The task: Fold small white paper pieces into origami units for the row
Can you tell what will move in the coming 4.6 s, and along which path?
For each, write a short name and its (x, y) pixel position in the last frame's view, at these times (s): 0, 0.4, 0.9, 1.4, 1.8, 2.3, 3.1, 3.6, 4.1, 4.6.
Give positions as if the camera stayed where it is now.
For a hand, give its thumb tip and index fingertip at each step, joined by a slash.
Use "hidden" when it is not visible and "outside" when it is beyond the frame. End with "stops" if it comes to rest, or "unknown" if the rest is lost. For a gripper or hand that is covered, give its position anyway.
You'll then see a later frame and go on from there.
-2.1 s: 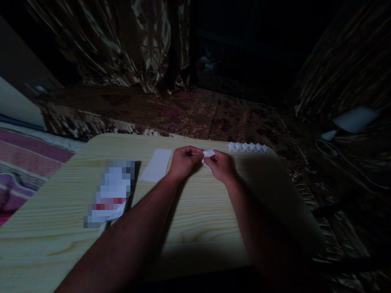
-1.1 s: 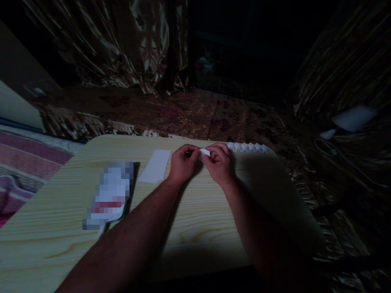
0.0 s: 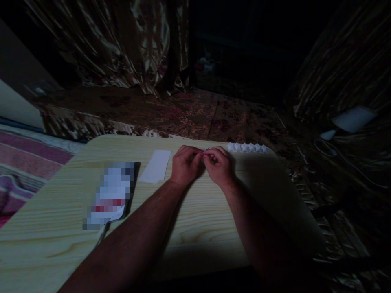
small folded white paper piece: (203, 151) (204, 152) (204, 151) (203, 154) (204, 158) (204, 161) stops

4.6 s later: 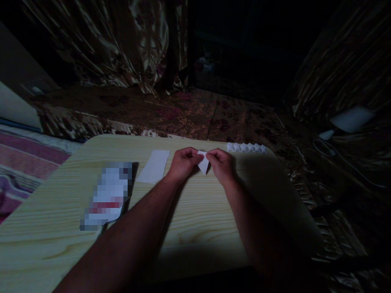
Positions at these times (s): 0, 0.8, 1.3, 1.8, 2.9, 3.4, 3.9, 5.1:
small folded white paper piece: (203, 162) (203, 164) (203, 165) (201, 153) (205, 151) stops
left hand: (204, 156)/(200, 157) (204, 156)/(200, 158) (201, 156)/(199, 158) (197, 150)/(196, 151) (202, 153)/(198, 154) (201, 151)/(200, 152) stops

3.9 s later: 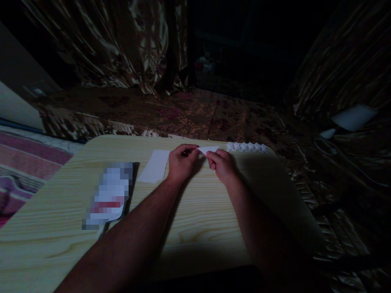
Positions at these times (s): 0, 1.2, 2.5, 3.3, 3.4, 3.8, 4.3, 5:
left hand: (198, 151)/(198, 148) (199, 151)/(199, 148) (202, 153)/(201, 152) (202, 154)/(203, 154) (203, 154)/(203, 154) (202, 155)/(202, 156) (202, 154)/(201, 156) (199, 152)/(200, 153)
right hand: (208, 152)/(206, 156) (205, 155)/(205, 160) (210, 152)/(211, 154) (206, 155)/(209, 157) (206, 155)/(209, 158) (205, 156)/(207, 159) (205, 157)/(206, 160) (205, 155)/(210, 148)

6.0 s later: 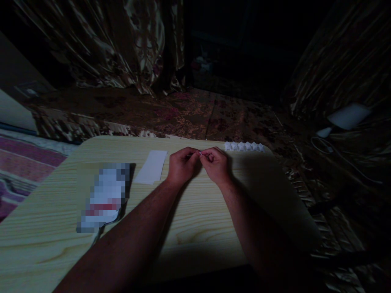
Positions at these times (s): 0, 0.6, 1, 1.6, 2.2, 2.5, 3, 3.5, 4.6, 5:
small folded white paper piece: (200, 152) (200, 153) (200, 154) (199, 155) (199, 156) (198, 156) (197, 156) (198, 158) (198, 160) (197, 161)
left hand: (199, 154)/(200, 153) (199, 156)/(201, 155) (199, 155)/(201, 155) (199, 154)/(200, 153) (198, 151)/(198, 151) (200, 154)/(198, 150) (198, 153)/(195, 149) (199, 154)/(195, 152) (197, 154)/(194, 150) (195, 154)/(192, 150)

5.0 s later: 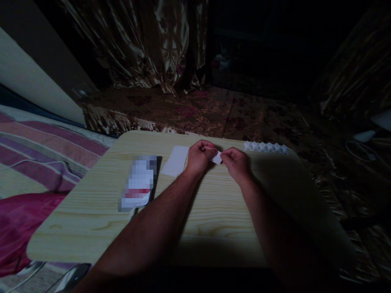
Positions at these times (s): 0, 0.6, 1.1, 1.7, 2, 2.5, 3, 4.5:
small folded white paper piece: (218, 158) (218, 158) (219, 153) (218, 153) (217, 153) (219, 150) (222, 155) (222, 158)
left hand: (217, 151)/(213, 147) (217, 150)/(215, 147) (222, 155)/(219, 147) (221, 153)/(217, 148) (220, 153)/(217, 149) (222, 154)/(218, 147) (223, 158)/(221, 150) (221, 153)/(220, 150)

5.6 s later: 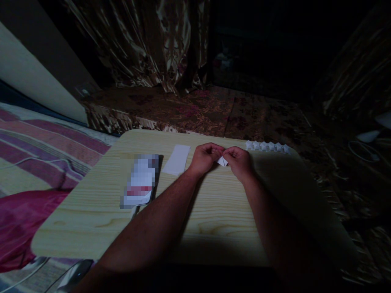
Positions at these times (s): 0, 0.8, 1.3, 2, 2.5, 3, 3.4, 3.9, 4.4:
small folded white paper piece: (222, 160) (219, 157) (220, 158) (220, 158) (220, 154) (221, 151) (219, 148) (217, 152) (219, 153)
left hand: (223, 153)/(223, 150) (218, 149)/(217, 145) (220, 152)/(219, 149) (219, 152)/(218, 149) (217, 150)/(216, 148) (220, 151)/(218, 143) (220, 150)/(218, 144) (216, 149)/(215, 143) (218, 150)/(217, 146)

